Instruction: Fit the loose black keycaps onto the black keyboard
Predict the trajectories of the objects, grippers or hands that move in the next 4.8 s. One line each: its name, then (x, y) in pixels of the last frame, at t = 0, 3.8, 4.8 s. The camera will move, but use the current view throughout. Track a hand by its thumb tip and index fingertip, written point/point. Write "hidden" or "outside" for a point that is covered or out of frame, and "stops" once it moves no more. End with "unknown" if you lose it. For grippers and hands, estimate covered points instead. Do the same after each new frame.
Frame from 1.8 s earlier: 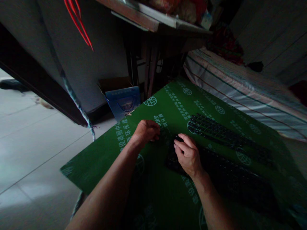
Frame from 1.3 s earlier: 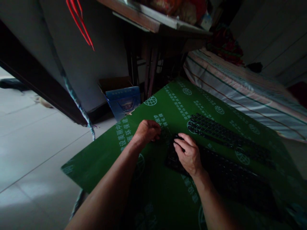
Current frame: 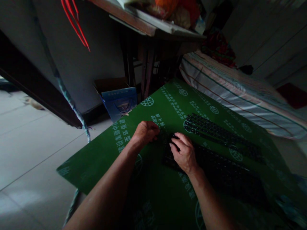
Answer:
wire keycap puller with black handle: hidden outside (187, 129)
left hand: (159, 132)/(160, 132) (175, 138)/(170, 135) (169, 143)/(170, 139)
right hand: (173, 144)/(170, 140) outside (184, 131)/(184, 130)

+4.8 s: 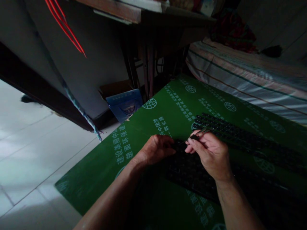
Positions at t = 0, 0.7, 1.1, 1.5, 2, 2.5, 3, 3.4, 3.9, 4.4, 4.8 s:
wire keycap puller with black handle: (195, 137) (193, 140) (190, 136) (188, 146) (197, 141) (192, 145) (192, 144) (187, 147) (189, 144) (192, 142) (201, 138)
left hand: (174, 153)/(175, 146) (177, 152)/(178, 154) (175, 155)/(176, 159) (181, 152)/(177, 158) (172, 141)/(170, 144) (171, 143)/(172, 145) (175, 150)/(180, 148) (176, 150)/(179, 149) (177, 150)/(178, 149) (177, 150)/(178, 150) (178, 152)/(182, 149)
right hand: (190, 140)/(191, 138) (187, 144)/(186, 135) (204, 139)/(196, 127) (191, 143)/(184, 140) (191, 141)/(189, 137) (184, 145)/(181, 144) (184, 145)/(182, 147) (178, 147)/(176, 150) (180, 143)/(179, 149) (181, 142)/(182, 148) (190, 136)/(187, 138)

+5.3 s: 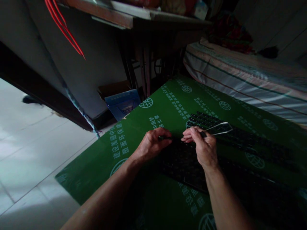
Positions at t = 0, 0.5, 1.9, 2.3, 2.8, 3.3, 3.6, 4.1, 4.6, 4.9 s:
wire keycap puller with black handle: (202, 134) (194, 137) (186, 139) (183, 142) (178, 144) (175, 145) stops
left hand: (172, 142)/(172, 140) (173, 143)/(173, 138) (172, 141)/(171, 138) (172, 142)/(172, 139) (162, 136)/(162, 133) (163, 142)/(164, 138) (169, 146)/(169, 143) stops
right hand: (193, 129)/(186, 135) (183, 134)/(178, 132) (176, 140)/(174, 142) (175, 143)/(171, 137) (173, 147)/(170, 143) (172, 148)/(172, 148) (173, 147)/(173, 148) (173, 146)/(173, 148) (172, 146)/(172, 148) (173, 147)/(170, 147)

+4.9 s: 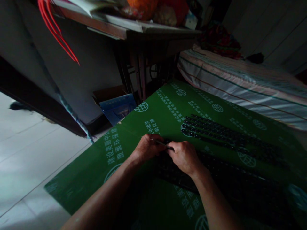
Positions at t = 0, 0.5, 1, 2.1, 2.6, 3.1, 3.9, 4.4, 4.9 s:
wire keycap puller with black handle: (170, 148) (170, 147) (172, 147) (188, 137) (181, 143) (179, 144) (179, 144) (177, 145) (172, 143)
right hand: (169, 150)/(166, 150) (169, 149)/(167, 150) (170, 149)/(166, 149) (184, 133)/(177, 140) (170, 143)/(170, 145) (167, 144)/(168, 146) (170, 140)/(170, 145) (166, 146)/(167, 148) (161, 145)/(164, 147)

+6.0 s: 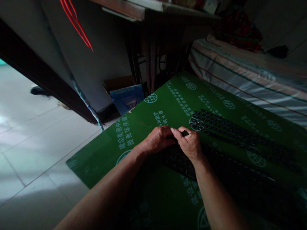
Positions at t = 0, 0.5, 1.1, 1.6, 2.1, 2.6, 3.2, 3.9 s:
wire keycap puller with black handle: (184, 134) (190, 131) (189, 132) (197, 129) (183, 131) (185, 132) (186, 134) (183, 132)
black keycap: hidden hidden hidden (176, 134) (172, 128) (176, 130) stops
left hand: (175, 142)/(175, 142) (175, 141)/(177, 139) (175, 145)/(176, 141) (176, 141)/(179, 132) (176, 133)/(171, 130) (174, 129)/(172, 131) stops
right hand: (173, 130)/(175, 139) (177, 127)/(179, 138) (175, 130)/(176, 137) (187, 123)/(183, 131) (177, 131)/(173, 128) (175, 134)/(173, 128) (176, 133)/(173, 127) (176, 131)/(174, 128)

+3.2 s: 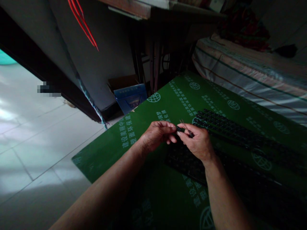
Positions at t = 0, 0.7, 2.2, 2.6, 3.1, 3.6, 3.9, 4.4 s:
wire keycap puller with black handle: (189, 134) (187, 131) (182, 136) stops
left hand: (177, 129)/(176, 130) (177, 128)/(176, 130) (174, 135)/(172, 134) (176, 138)/(173, 137) (177, 139)/(175, 139) (178, 139)/(176, 139) (178, 139)/(176, 139) (169, 130)/(169, 132)
right hand: (180, 132)/(176, 127) (179, 130)/(177, 127) (177, 140)/(178, 140) (177, 140)/(179, 142) stops

